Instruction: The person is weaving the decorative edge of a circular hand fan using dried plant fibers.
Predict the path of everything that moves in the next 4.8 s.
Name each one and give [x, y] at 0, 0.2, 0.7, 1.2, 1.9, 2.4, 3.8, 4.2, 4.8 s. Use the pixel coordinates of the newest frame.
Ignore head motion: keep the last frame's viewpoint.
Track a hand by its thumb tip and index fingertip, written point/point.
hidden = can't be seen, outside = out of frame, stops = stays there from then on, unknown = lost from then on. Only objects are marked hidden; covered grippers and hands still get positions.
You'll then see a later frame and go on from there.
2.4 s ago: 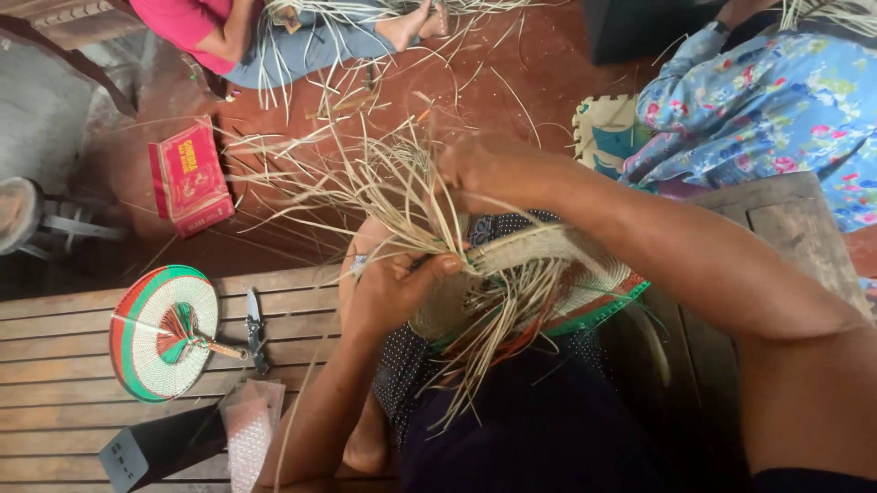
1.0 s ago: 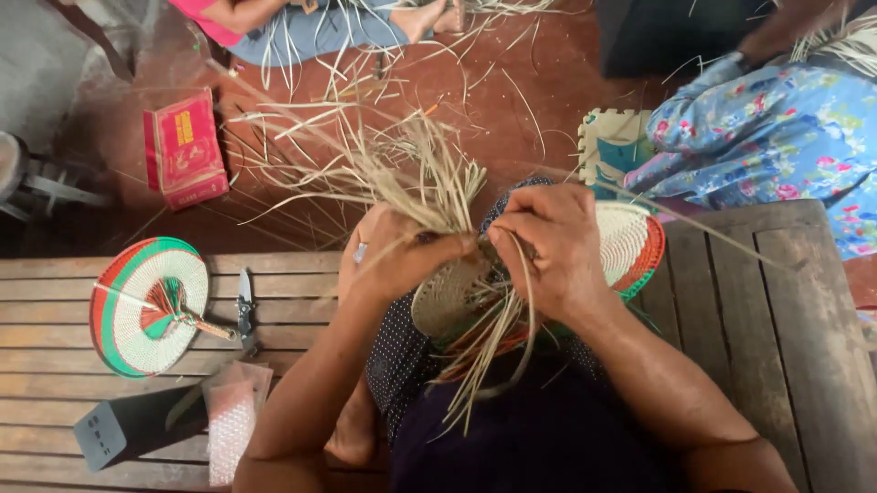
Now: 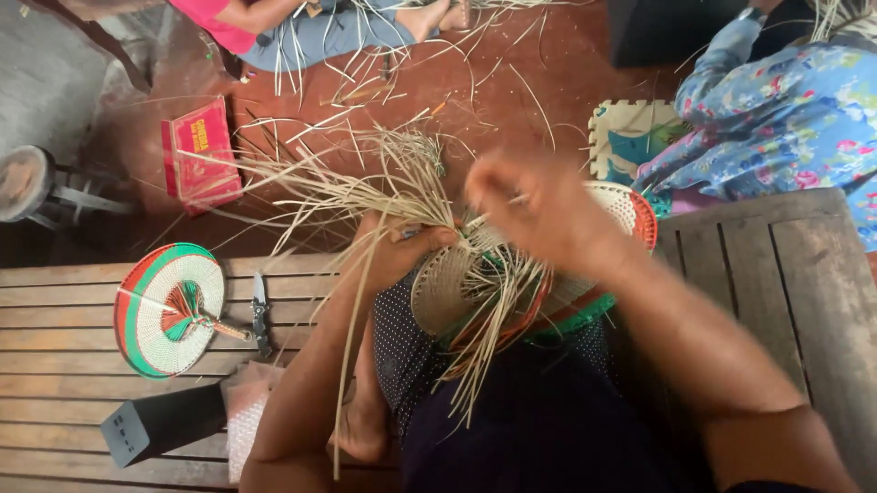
unfinished round woven fan with loose fibers: [528, 271] [531, 265] [526, 261] [527, 267] [517, 265] [518, 266] [515, 267] stops
left hand: [454, 230]/[451, 219] [451, 224]/[444, 212] [437, 204]/[443, 227] [443, 267]/[441, 229] [421, 209]/[417, 241] [424, 225]/[425, 217] [427, 252]/[427, 221] [393, 230]/[388, 228] [400, 235]/[413, 228]
right hand: [475, 185]/[467, 197] [454, 248]/[448, 245] [443, 252]/[418, 251] [452, 200]/[436, 194] [420, 246]/[405, 247] [430, 211]/[418, 207] [418, 196]/[399, 183] [405, 233]/[393, 234] [414, 224]/[401, 225]

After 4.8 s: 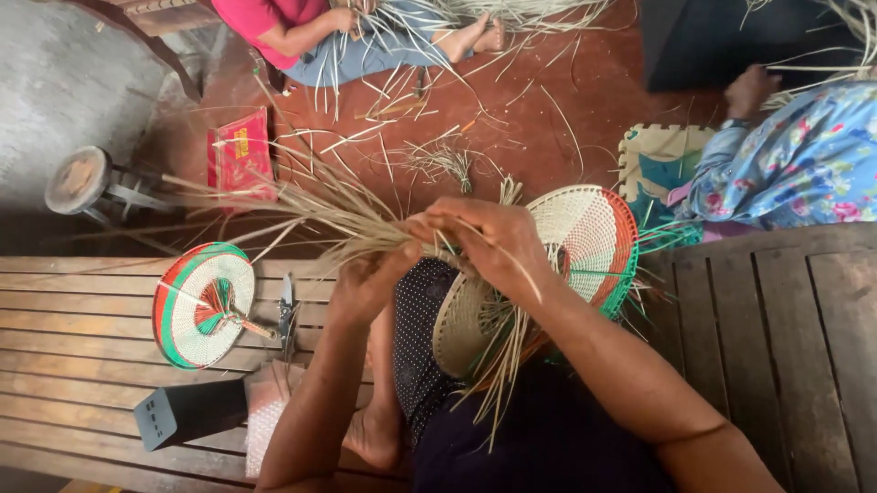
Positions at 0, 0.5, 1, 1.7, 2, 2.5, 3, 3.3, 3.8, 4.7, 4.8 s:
unfinished round woven fan with loose fibers: [532, 281] [527, 280] [527, 288] [521, 294] [522, 293] [521, 290] [527, 301] [530, 298] [562, 303] [541, 274] [542, 273]
left hand: [429, 244]/[441, 239] [436, 244]/[434, 231] [424, 218]/[433, 240] [436, 217]/[437, 233] [433, 236]/[433, 233] [424, 244]/[431, 235] [407, 224]/[425, 246] [405, 209]/[421, 246] [429, 244]/[457, 257] [465, 299]/[447, 256] [477, 299]/[464, 259]
right hand: [442, 235]/[430, 235] [433, 251]/[428, 257] [428, 266]/[420, 264] [462, 266]/[461, 261] [466, 267]/[467, 271] [462, 266]/[463, 271] [432, 252]/[417, 240] [432, 253]/[409, 248] [500, 131]/[497, 134] [508, 288]/[507, 281] [508, 287]/[510, 278]

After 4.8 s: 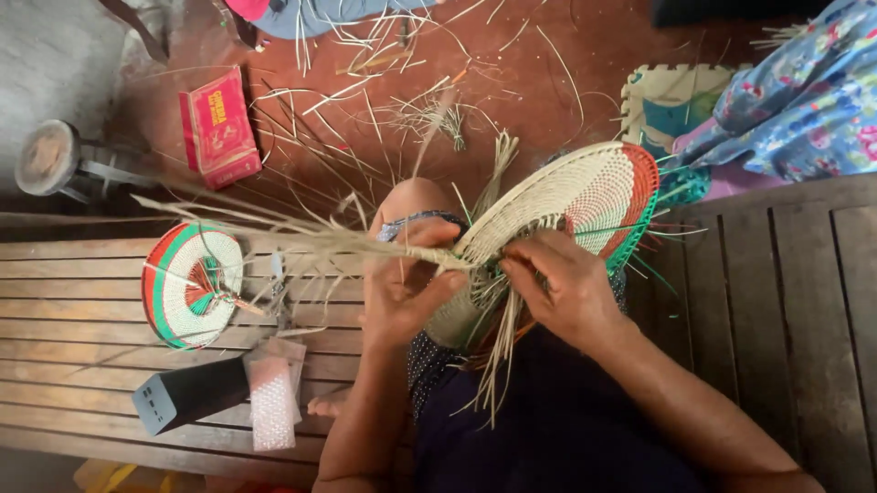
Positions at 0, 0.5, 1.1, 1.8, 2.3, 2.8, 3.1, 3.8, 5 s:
unfinished round woven fan with loose fibers: [539, 244] [546, 244] [545, 242] [543, 245] [542, 245] [543, 246] [543, 253] [535, 254] [412, 100]
left hand: [468, 276]/[453, 232] [478, 279]/[465, 236] [477, 277]/[461, 245] [469, 274]/[458, 244] [465, 282]/[442, 236] [474, 287]/[451, 230] [482, 298]/[460, 226] [475, 290]/[466, 242] [303, 178]/[313, 195]
right hand: [501, 260]/[504, 251] [503, 259]/[508, 251] [502, 263]/[506, 262] [501, 267]/[509, 256] [500, 265]/[504, 272] [513, 274]/[511, 267] [511, 264]/[512, 255] [513, 272]/[516, 277] [743, 189]/[748, 163]

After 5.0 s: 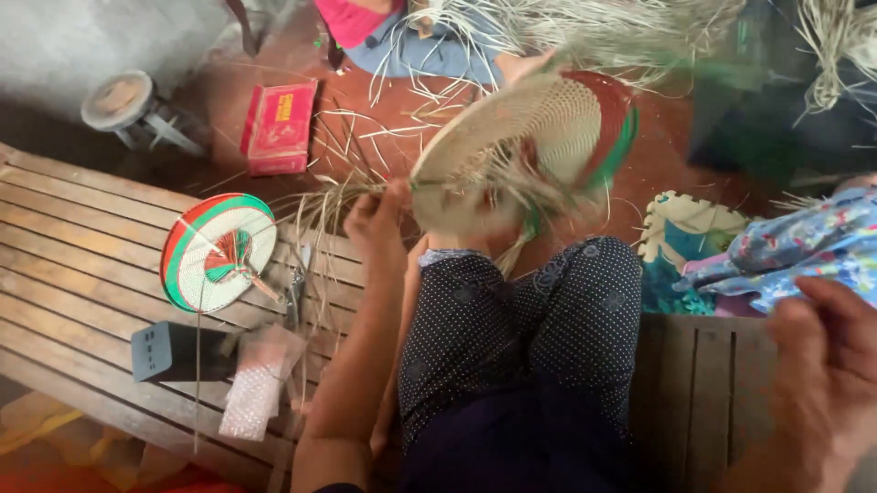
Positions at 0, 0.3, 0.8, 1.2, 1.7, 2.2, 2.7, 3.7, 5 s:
unfinished round woven fan with loose fibers: [518, 153] [579, 275] [578, 300] [583, 302] [588, 307] [589, 313] [596, 314] [593, 312] [596, 318]
left hand: [401, 187]/[404, 204] [475, 239]/[476, 239] [512, 290]/[502, 257] [499, 293]/[494, 269] [501, 310]/[497, 290] [514, 325]/[500, 303] [523, 331]/[517, 289] [516, 323]/[522, 289] [526, 325]/[528, 299]
right hand: [793, 306]/[800, 285] [645, 354]/[642, 331] [551, 313]/[556, 306] [544, 312]/[550, 306] [551, 327]/[548, 323] [557, 335]/[558, 335] [569, 330]/[568, 320] [555, 328]/[551, 330] [551, 339]/[550, 340]

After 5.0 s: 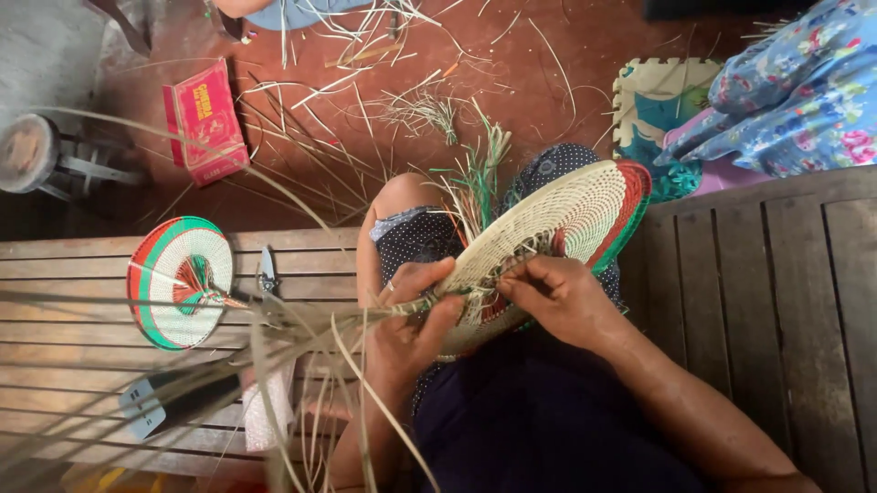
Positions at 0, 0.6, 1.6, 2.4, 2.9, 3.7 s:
unfinished round woven fan with loose fibers: [537, 256] [459, 214] [494, 211] [500, 221] [510, 197] [493, 252]
left hand: [457, 293]/[451, 264] [350, 226]/[353, 211] [372, 202]/[378, 169] [399, 160]/[413, 138] [407, 176]/[411, 133] [439, 188]/[449, 184]
right hand: [502, 287]/[502, 287] [536, 331]/[546, 336] [542, 243]/[550, 159] [564, 106]/[536, 172] [717, 24]/[638, 109] [551, 227]/[541, 249]

